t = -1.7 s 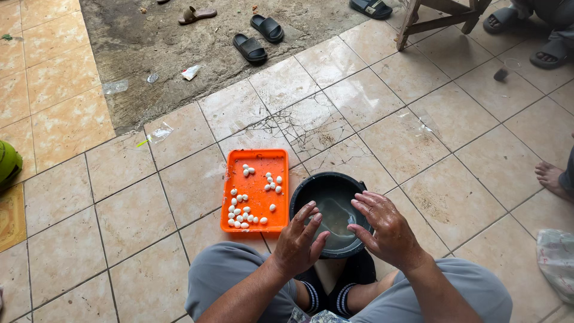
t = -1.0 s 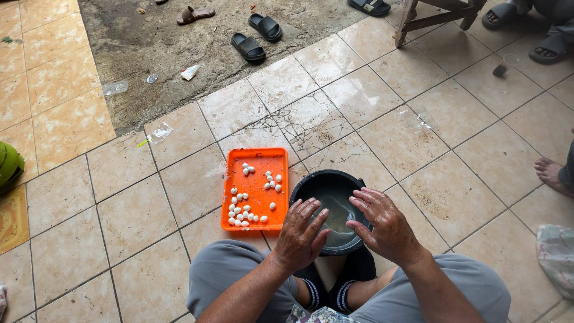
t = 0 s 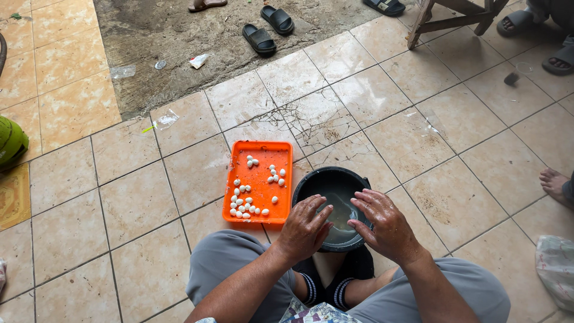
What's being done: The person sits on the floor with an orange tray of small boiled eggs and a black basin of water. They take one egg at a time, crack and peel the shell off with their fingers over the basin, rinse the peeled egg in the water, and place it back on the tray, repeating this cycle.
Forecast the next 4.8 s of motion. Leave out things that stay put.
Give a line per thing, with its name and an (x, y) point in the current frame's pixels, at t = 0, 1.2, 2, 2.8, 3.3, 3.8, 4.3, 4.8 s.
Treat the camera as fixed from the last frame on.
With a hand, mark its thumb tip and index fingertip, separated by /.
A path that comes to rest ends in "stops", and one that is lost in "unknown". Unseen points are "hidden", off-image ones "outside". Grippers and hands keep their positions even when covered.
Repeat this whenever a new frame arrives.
left hand: (330, 224)/(330, 206) (328, 218)/(329, 200) (329, 223)/(332, 207) (326, 207)/(326, 188) (327, 207)/(325, 189) (325, 214)/(326, 209) (329, 207)/(326, 198) (328, 211)/(329, 192)
right hand: (350, 223)/(353, 200) (324, 219)/(319, 211) (323, 226)/(318, 222) (316, 232)/(312, 228) (315, 225)/(312, 225) (330, 235)/(327, 231) (317, 226)/(313, 231) (322, 208)/(320, 202)

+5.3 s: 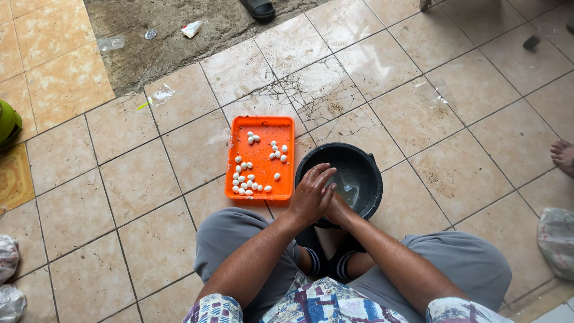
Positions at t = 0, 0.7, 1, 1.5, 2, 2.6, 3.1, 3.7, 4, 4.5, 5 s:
small boiled quail egg: hidden hidden hidden hidden (340, 167) (341, 171) (338, 174) (335, 174) (335, 178) (336, 174) (340, 176)
left hand: (333, 187)/(333, 169) (336, 189)/(339, 173) (339, 193)/(343, 177) (337, 190)/(339, 175) (337, 178)/(338, 161) (338, 178)/(340, 166) (339, 182)/(337, 169) (326, 171)/(337, 167) (328, 174)/(336, 175) (327, 174)/(335, 169) (335, 184)/(336, 173)
right hand: (311, 199)/(311, 195) (313, 192)/(318, 181) (305, 207)/(305, 199) (305, 203)/(305, 196) (346, 169)/(343, 161) (345, 176)/(346, 167) (346, 175)/(346, 168) (351, 172)/(347, 165) (341, 179)/(339, 173) (356, 166)/(350, 161) (348, 177)/(345, 169)

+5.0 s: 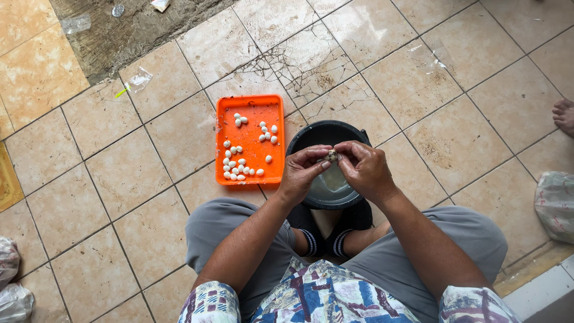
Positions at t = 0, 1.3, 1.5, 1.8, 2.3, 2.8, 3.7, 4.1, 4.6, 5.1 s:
right hand: (339, 156)/(336, 148) (334, 159)/(331, 151) (335, 163)/(335, 155) (336, 158)/(335, 153) (347, 152)/(340, 148) (335, 162)/(334, 156) (335, 158)/(332, 153) (337, 160)/(336, 155) (342, 154)/(340, 150) (332, 163)/(329, 158)

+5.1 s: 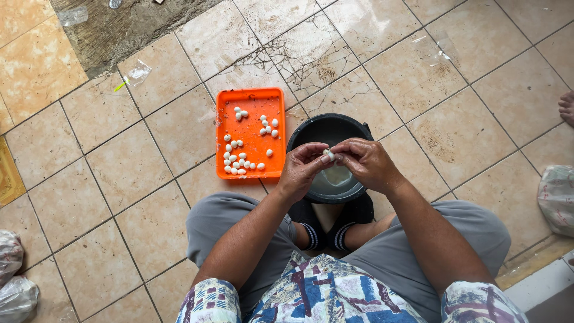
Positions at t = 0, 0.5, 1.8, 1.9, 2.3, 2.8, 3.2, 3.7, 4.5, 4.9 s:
left hand: (325, 156)/(327, 147) (328, 156)/(330, 148) (325, 153)/(331, 142) (326, 155)/(331, 143) (330, 160)/(334, 146) (332, 165)/(340, 153) (329, 161)/(334, 147) (326, 158)/(333, 148) (331, 160)/(338, 151) (330, 159)/(331, 145)
right hand: (334, 157)/(331, 152) (338, 154)/(339, 147) (348, 148)/(342, 147) (351, 147)/(345, 143) (339, 155)/(338, 150) (344, 157)/(343, 154) (343, 149)/(342, 146) (336, 156)/(333, 149) (342, 153)/(341, 151) (341, 150)/(342, 146)

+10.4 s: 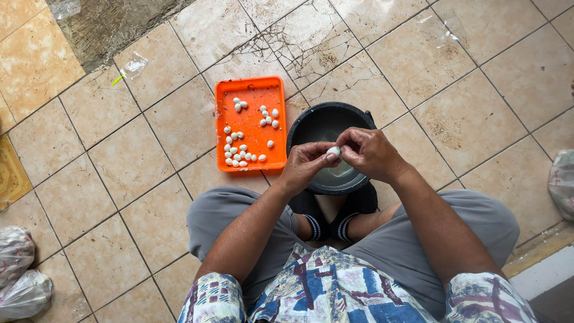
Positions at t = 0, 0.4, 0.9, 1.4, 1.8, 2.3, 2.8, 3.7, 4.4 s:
small boiled quail egg: (334, 153) (311, 138) (239, 133) (251, 131) stops
left hand: (332, 156)/(338, 147) (309, 139)/(318, 124) (234, 120)/(240, 126) (337, 119)/(339, 107) (327, 155)/(329, 150) (326, 152)/(326, 142) (338, 155)/(341, 143) (334, 156)/(338, 146) (333, 154)/(338, 143)
right hand: (342, 148)/(341, 147) (352, 125)/(346, 122) (334, 152)/(332, 152) (322, 150)/(322, 146) (339, 150)/(340, 150) (326, 159)/(324, 153) (321, 172)/(316, 166) (312, 174)/(306, 170) (306, 163)/(308, 157)

